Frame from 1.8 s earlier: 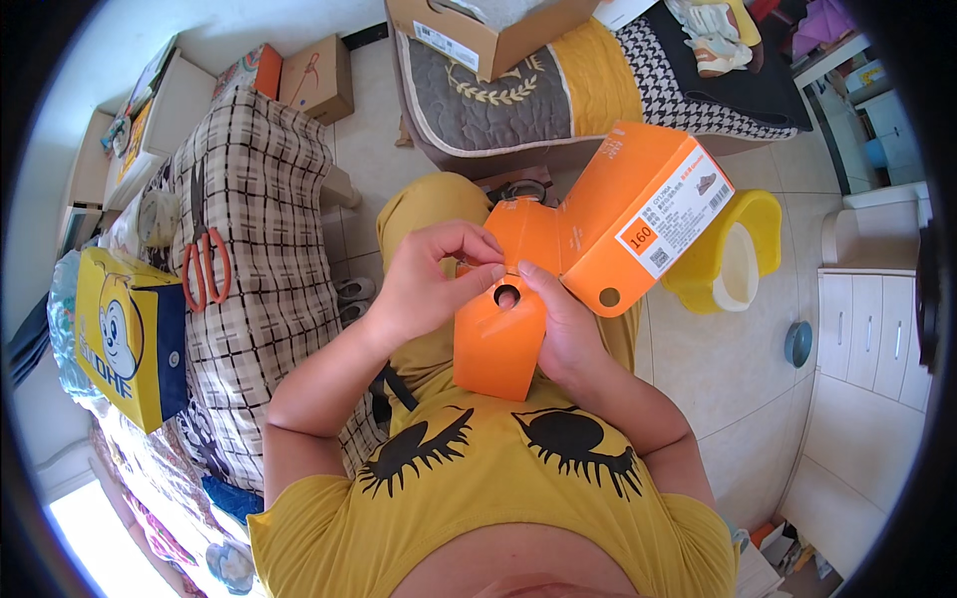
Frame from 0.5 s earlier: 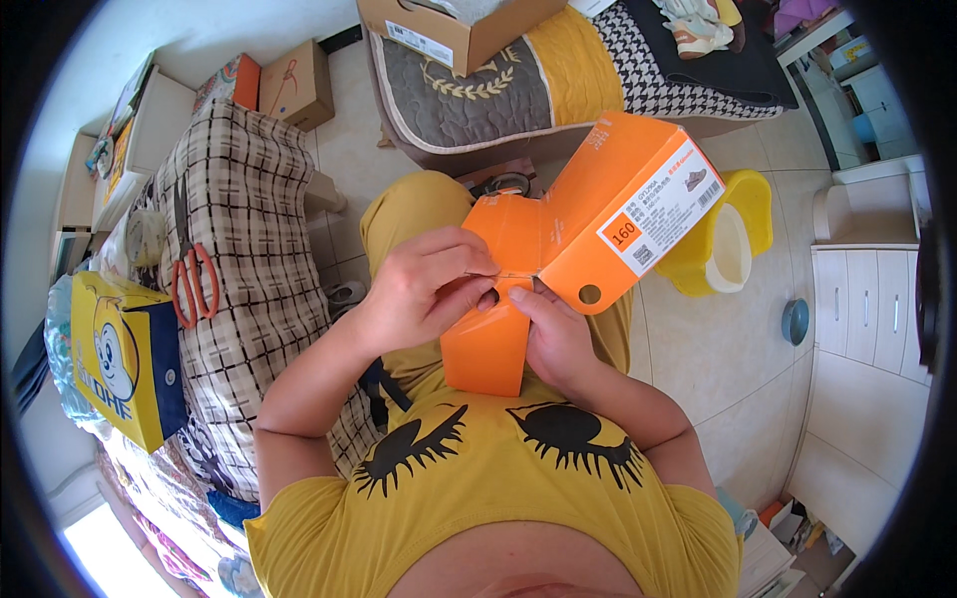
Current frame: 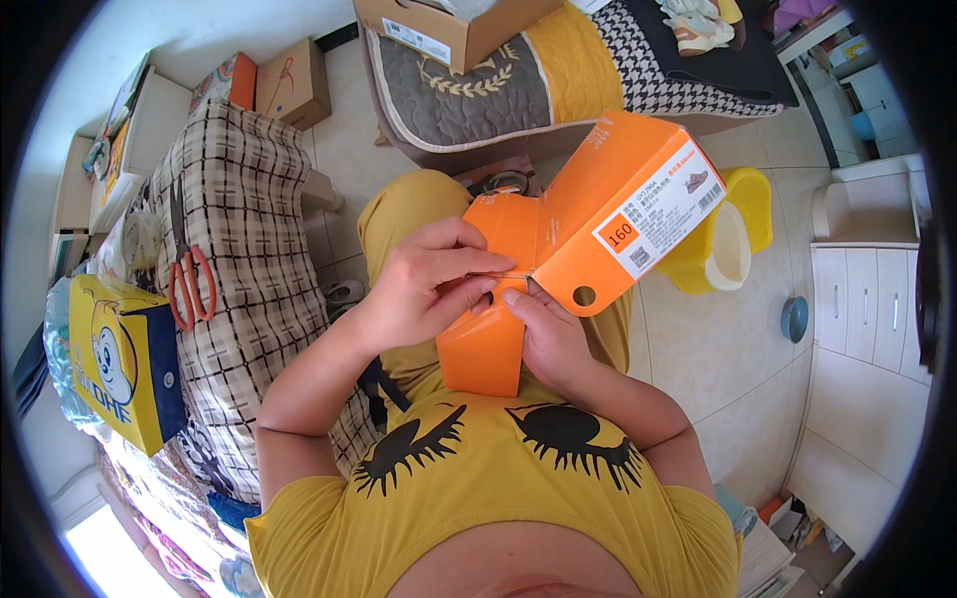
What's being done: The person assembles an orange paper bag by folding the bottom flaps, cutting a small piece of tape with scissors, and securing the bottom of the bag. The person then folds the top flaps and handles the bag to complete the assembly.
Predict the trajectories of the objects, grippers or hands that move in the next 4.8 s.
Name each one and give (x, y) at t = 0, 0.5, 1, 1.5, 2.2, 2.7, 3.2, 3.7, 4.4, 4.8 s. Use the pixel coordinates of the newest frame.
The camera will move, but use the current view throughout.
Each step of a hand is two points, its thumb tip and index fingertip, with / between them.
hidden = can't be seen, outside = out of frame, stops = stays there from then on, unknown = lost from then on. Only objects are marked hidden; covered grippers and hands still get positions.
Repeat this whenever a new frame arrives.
left hand: (483, 282)/(505, 269) (480, 279)/(509, 270) (478, 288)/(502, 274) (456, 326)/(465, 296) (452, 290)/(454, 286) (457, 294)/(463, 270) (452, 285)/(445, 282) (455, 291)/(432, 282) (461, 295)/(433, 283) (480, 295)/(448, 273)
right hand: (512, 290)/(482, 284) (509, 292)/(482, 284) (522, 267)/(485, 269) (521, 269)/(493, 268) (523, 265)/(496, 258) (527, 258)/(502, 248) (526, 263)/(497, 256) (523, 267)/(499, 252) (527, 262)/(494, 251) (529, 259)/(499, 254)

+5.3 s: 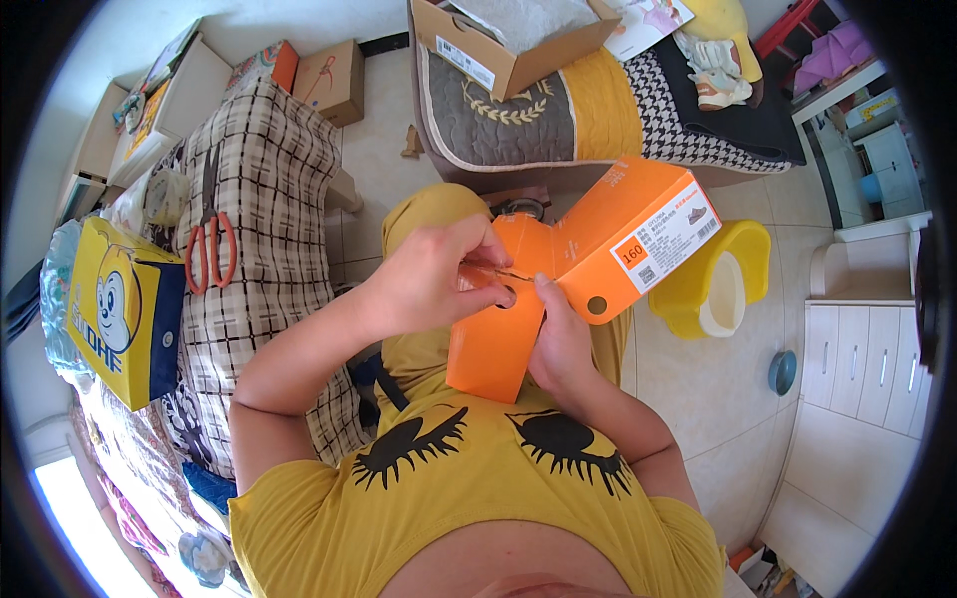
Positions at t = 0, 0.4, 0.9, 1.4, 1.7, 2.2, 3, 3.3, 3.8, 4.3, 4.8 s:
red-handled scissors: (209, 221) (209, 221) (212, 223) (302, 264) (357, 292) (400, 286) (397, 290) (393, 295) (386, 288) (423, 296) (473, 384)
left hand: (499, 299)/(493, 254) (479, 290)/(467, 200) (220, 243)/(204, 248) (294, 295)/(295, 258) (332, 322)/(340, 287) (374, 305)/(386, 264) (371, 307)/(382, 269) (370, 304)/(370, 284) (365, 304)/(356, 295) (374, 299)/(394, 251) (439, 417)/(446, 429)

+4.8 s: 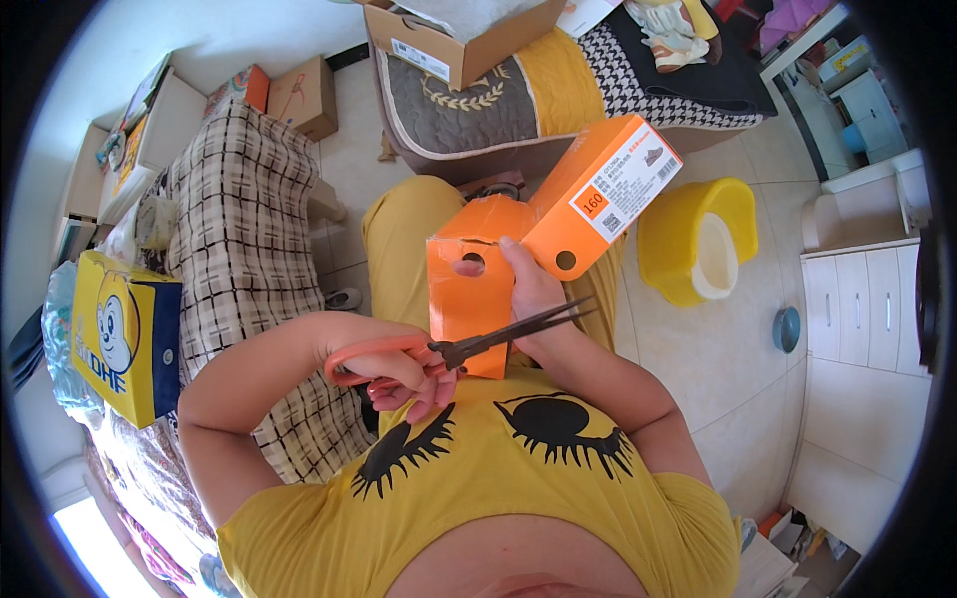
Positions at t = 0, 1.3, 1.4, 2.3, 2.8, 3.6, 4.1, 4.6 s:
red-handled scissors: (452, 354) (467, 381) (463, 384) (192, 237) stops
left hand: (424, 394)/(435, 408) (428, 432)/(445, 424) (427, 435)/(445, 420) (215, 229)/(196, 219) (448, 281)/(442, 265) (428, 278)/(430, 269) (476, 231)/(476, 221) (486, 238)/(483, 221)
right hand: (507, 237)/(479, 247) (506, 232)/(475, 234) (506, 232)/(475, 235) (512, 235)/(480, 232) (508, 237)/(477, 233) (508, 233)/(469, 229) (505, 240)/(485, 239) (513, 239)/(485, 238)

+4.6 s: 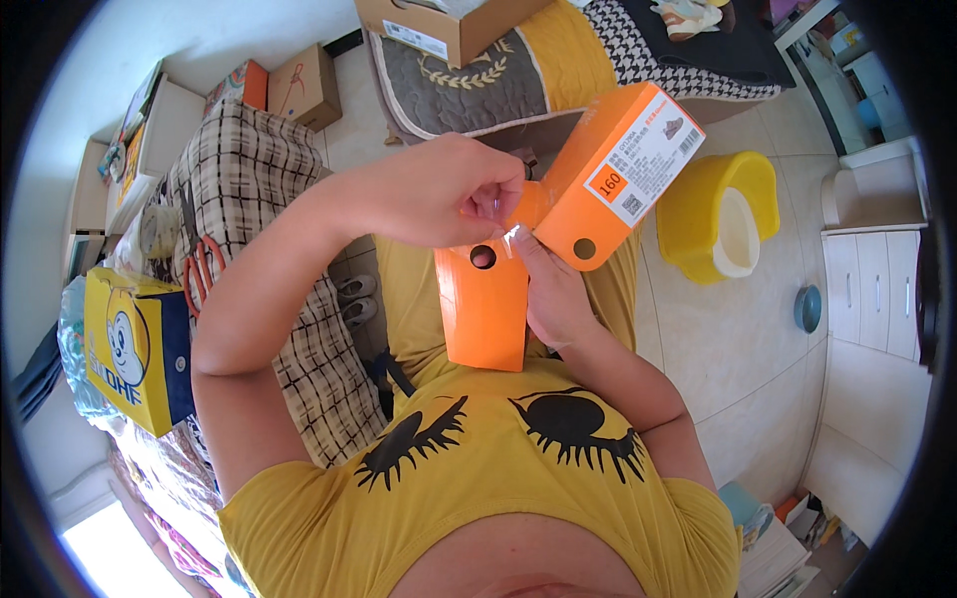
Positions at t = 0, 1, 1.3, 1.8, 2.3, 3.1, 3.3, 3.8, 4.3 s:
right hand: (523, 225)/(494, 225) (513, 252)/(497, 249) (514, 253)/(499, 249) (516, 256)/(495, 241) (513, 251)/(497, 215) (502, 257)/(484, 238) (500, 255)/(482, 237) (497, 249)/(474, 231) (498, 252)/(479, 239)

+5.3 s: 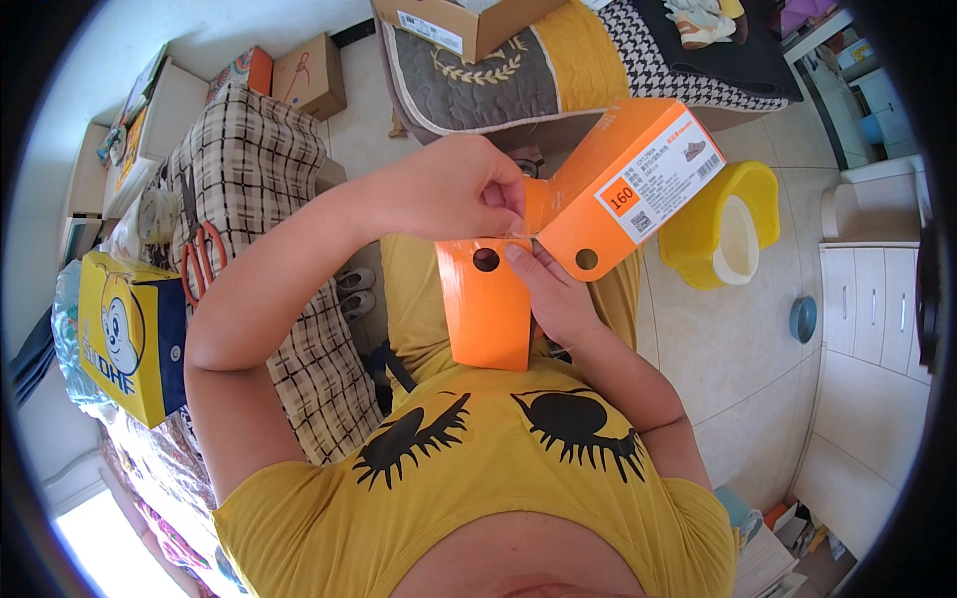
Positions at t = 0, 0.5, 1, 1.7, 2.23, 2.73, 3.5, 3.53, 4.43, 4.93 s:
left hand: (512, 226)/(502, 219) (522, 222)/(500, 215) (516, 220)/(500, 213) (514, 224)/(505, 217) (498, 229)/(516, 225) (488, 272)/(532, 230) (509, 286)/(520, 222) (509, 284)/(521, 220) (471, 245)/(475, 227) (487, 248)/(479, 228)
right hand: (513, 246)/(487, 239) (512, 246)/(488, 238) (512, 244)/(491, 236) (512, 247)/(493, 237) (515, 250)/(494, 244) (523, 252)/(499, 237) (525, 252)/(505, 239) (525, 251)/(504, 238) (510, 254)/(499, 222) (517, 252)/(502, 222)

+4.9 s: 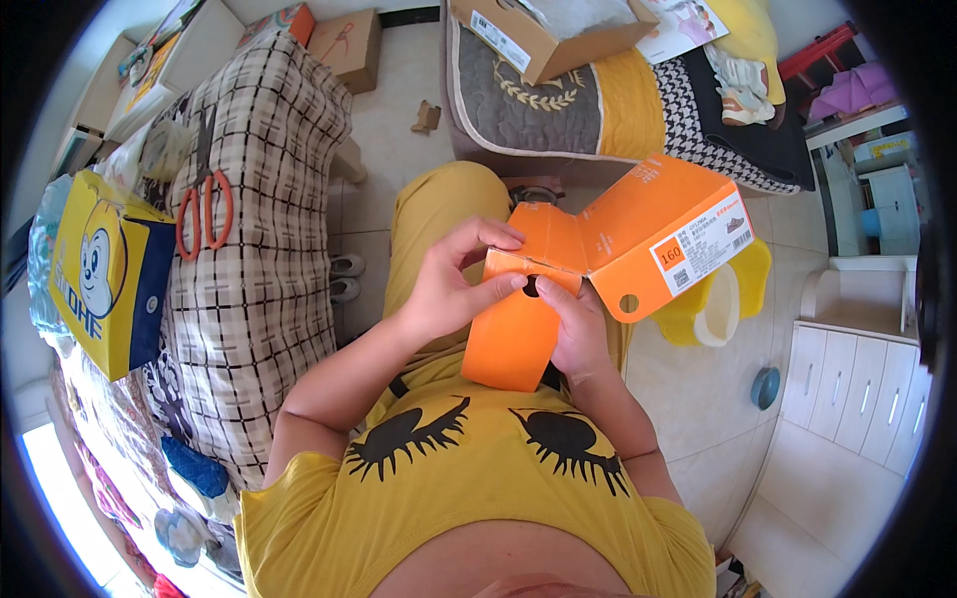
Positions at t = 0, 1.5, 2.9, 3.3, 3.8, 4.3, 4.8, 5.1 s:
left hand: (517, 272)/(514, 251) (534, 317)/(537, 312) (531, 237)/(536, 228) (527, 236)/(539, 216) (519, 244)/(538, 213) (528, 250)/(542, 204) (527, 248)/(547, 211) (533, 235)/(535, 229)
right hand: (542, 282)/(531, 249) (535, 269)/(524, 249) stops

